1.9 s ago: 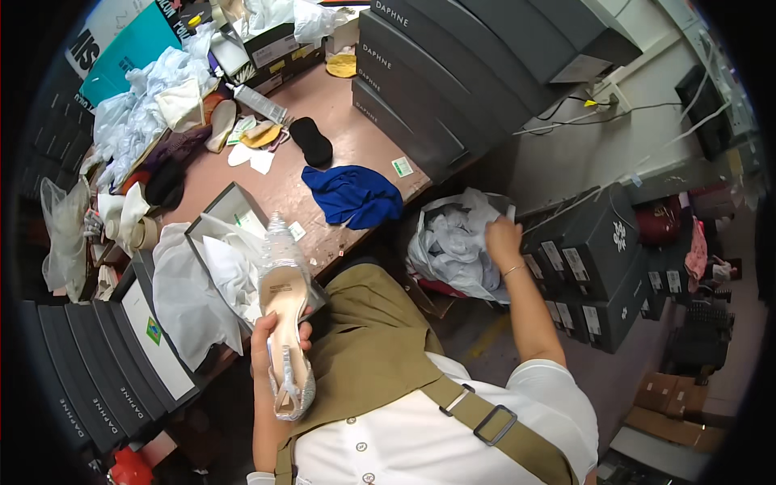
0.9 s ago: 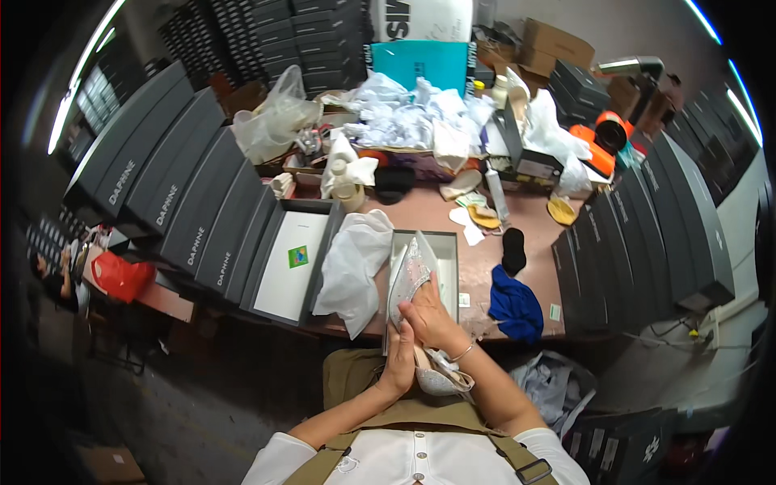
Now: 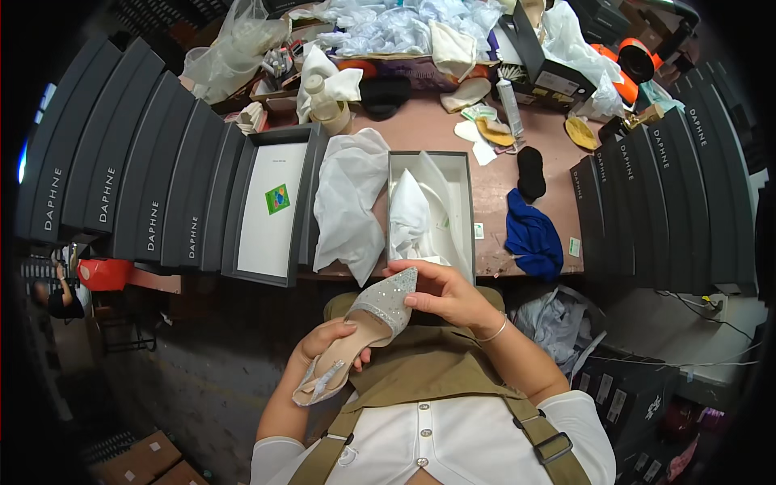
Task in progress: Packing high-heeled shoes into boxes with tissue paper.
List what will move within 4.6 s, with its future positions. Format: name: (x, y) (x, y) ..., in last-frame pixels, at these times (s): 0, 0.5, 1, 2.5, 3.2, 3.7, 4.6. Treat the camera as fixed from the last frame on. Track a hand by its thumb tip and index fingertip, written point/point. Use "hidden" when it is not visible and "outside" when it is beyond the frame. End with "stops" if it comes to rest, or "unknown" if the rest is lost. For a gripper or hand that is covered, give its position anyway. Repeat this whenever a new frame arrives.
silver rhinestone high-heeled shoe: (358, 333) (358, 316) (356, 290) (401, 245) (379, 263) (376, 249) (349, 203)
black oval sponge: (530, 172) (530, 172) (530, 172) (538, 161) (459, 226) (466, 198) (486, 221)
left hand: (350, 322)/(372, 335) (365, 301)/(394, 311) (370, 272)/(407, 264) (399, 243)/(415, 237) (398, 282)/(401, 257) (389, 254)/(390, 235) (412, 266)/(402, 237)
right hand: (407, 302)/(390, 264) (404, 263)/(390, 241) (403, 277)/(392, 248) (534, 166)/(543, 153) (476, 265)/(453, 238) (474, 222)/(465, 198) (430, 233)/(438, 237)

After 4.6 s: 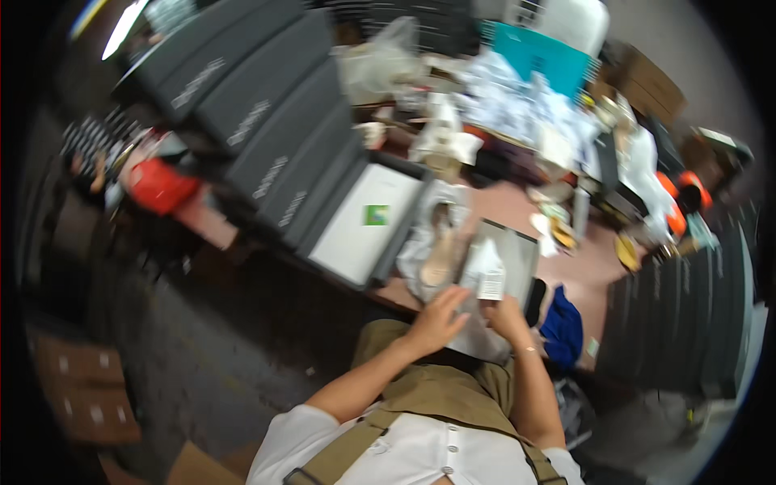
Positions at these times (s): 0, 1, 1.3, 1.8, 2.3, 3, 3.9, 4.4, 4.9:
silver rhinestone high-heeled shoe: hidden hidden (471, 265) (514, 314) (582, 291) (474, 334) (457, 338) (462, 334) (442, 351)
white fabric shoe bag: (484, 273) (445, 298) (460, 283) (495, 318) (504, 280) (541, 333) stops
large white tissue paper sheet: hidden hidden hidden hidden (566, 249) (473, 276) (497, 255) (511, 277) (511, 277)
left hand: (467, 317)/(468, 291) (452, 265)/(454, 248) (384, 250)/(409, 244) (421, 291)/(427, 276) (469, 340)/(484, 319) (449, 298)/(477, 300) (439, 303)/(483, 330) (429, 301)/(459, 292) (419, 277)/(434, 269)
right hand: (485, 297)/(489, 302) (482, 325)/(484, 315) (428, 341)/(426, 324) (542, 307)/(537, 298) (593, 323)/(600, 325) (477, 315)/(475, 302) (497, 271)/(498, 272) (437, 305)/(443, 294) (407, 326)/(419, 312)

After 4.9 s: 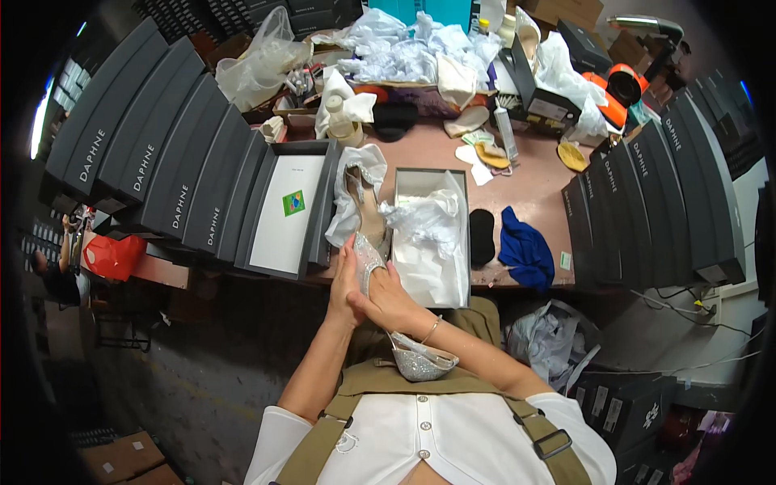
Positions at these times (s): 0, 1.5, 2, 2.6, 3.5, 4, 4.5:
silver rhinestone high-heeled shoe: (395, 313) (393, 284) (380, 237) (389, 255) (385, 291) (358, 267) (445, 229)
black oval sponge: (481, 236) (481, 236) (481, 236) (481, 236) (397, 250) (461, 231) (492, 220)
left hand: (343, 248)/(360, 235) (351, 226)/(377, 221) (384, 284)/(371, 247) (387, 276)/(381, 254) (392, 287)/(396, 272) (340, 238)/(366, 236) (376, 221)/(378, 221)
right hand: (348, 300)/(363, 281) (437, 308)/(434, 277) (384, 281)/(391, 268) (397, 269)/(379, 275) (424, 278)/(400, 258) (478, 249)/(469, 223) (449, 266)/(442, 244)

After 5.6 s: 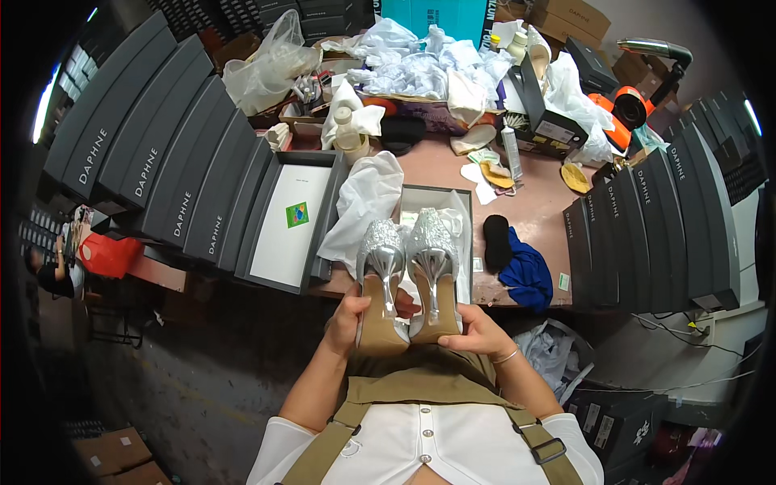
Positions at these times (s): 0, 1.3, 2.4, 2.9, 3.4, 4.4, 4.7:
silver rhinestone high-heeled shoe: (381, 291) (372, 244) (377, 284) (378, 290) (375, 308) (355, 224) (355, 224)
silver rhinestone high-heeled shoe: (434, 281) (421, 254) (439, 273) (450, 291) (459, 311) (535, 247) (535, 247)
large white tissue paper sheet: (455, 233) (455, 233) (455, 233) (455, 233) (455, 233) (409, 233) (388, 231)
left hand: (365, 298)/(397, 284) (359, 273)/(371, 261) (378, 312)/(376, 290) (369, 323)/(375, 303) (363, 333)/(363, 309) (402, 256)/(371, 208) (358, 215)/(359, 204)
right hand: (441, 342)/(429, 315) (432, 272)/(414, 254) (452, 287)/(446, 275) (462, 314)/(458, 296) (464, 325)/(464, 299) (426, 236)/(423, 220) (415, 242)/(429, 206)

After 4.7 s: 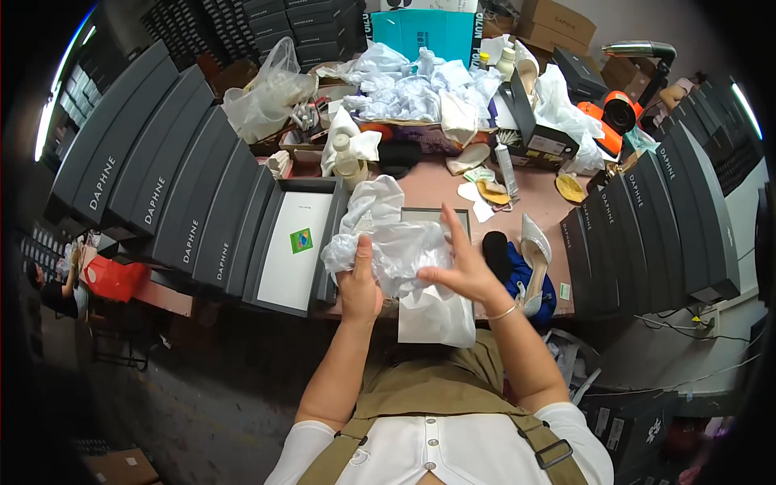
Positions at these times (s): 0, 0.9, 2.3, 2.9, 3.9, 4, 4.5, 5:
large white tissue paper sheet: (390, 255) (351, 281) (403, 311) (269, 307) (397, 302) (405, 310) (399, 304) (405, 313)
small white tissue paper sheet: hidden hidden (454, 366) (477, 253) (435, 252) stops
left hand: (362, 240)/(362, 229) (309, 245)/(318, 241) (387, 297)/(386, 282) (245, 308)/(249, 298) (342, 274)/(350, 251) (329, 268)/(336, 245) (336, 294)/(339, 280) (310, 288)/(317, 285)
right hand: (417, 264)/(429, 229) (492, 301)/(484, 299) (408, 295)/(407, 285) (484, 228)/(487, 231) (431, 327)/(427, 316) (447, 330)/(443, 317) (484, 322)/(480, 309) (514, 303)/(520, 283)

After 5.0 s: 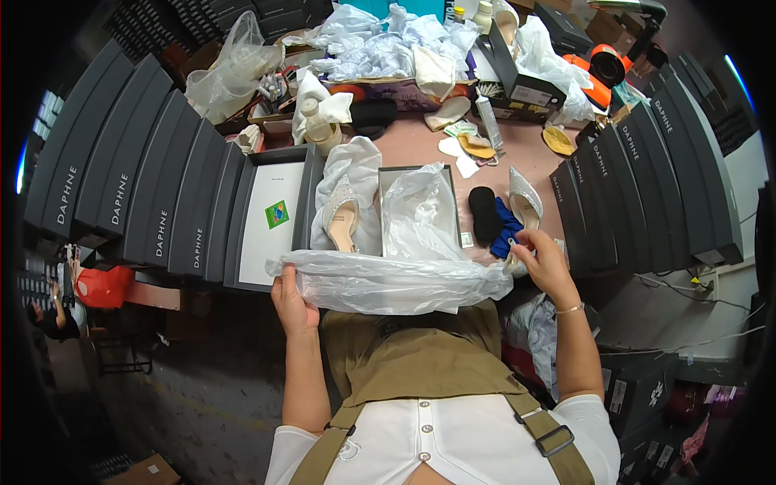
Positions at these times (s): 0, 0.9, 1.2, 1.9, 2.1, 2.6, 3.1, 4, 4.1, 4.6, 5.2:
silver rhinestone high-heeled shoe: (342, 221) (342, 221) (342, 221) (342, 221) (342, 221) (342, 221) (342, 221) (342, 221) (342, 221) (345, 235) (361, 342)
large white tissue paper sheet: (388, 281) (415, 306) (419, 307) (410, 295) (407, 304) (410, 309) (417, 309) (392, 295) (390, 290) (453, 250) (382, 252)
left hand: (289, 263)/(295, 259) (328, 307)/(333, 304) (346, 330)/(337, 298) (307, 291)/(324, 286) (303, 284)/(323, 291) (343, 302)/(345, 296) (345, 317)/(359, 295) (321, 277)/(330, 256) (319, 271)/(323, 252) (335, 251)/(328, 242) (338, 319)/(375, 303)
right hand: (505, 263)/(511, 241) (489, 284)/(492, 253) (490, 283)/(485, 273) (588, 379)/(575, 389) outside outside (502, 356)/(483, 318) (429, 274)/(426, 257) (420, 275)/(423, 270) (469, 262)/(467, 257) (420, 257)/(397, 233)

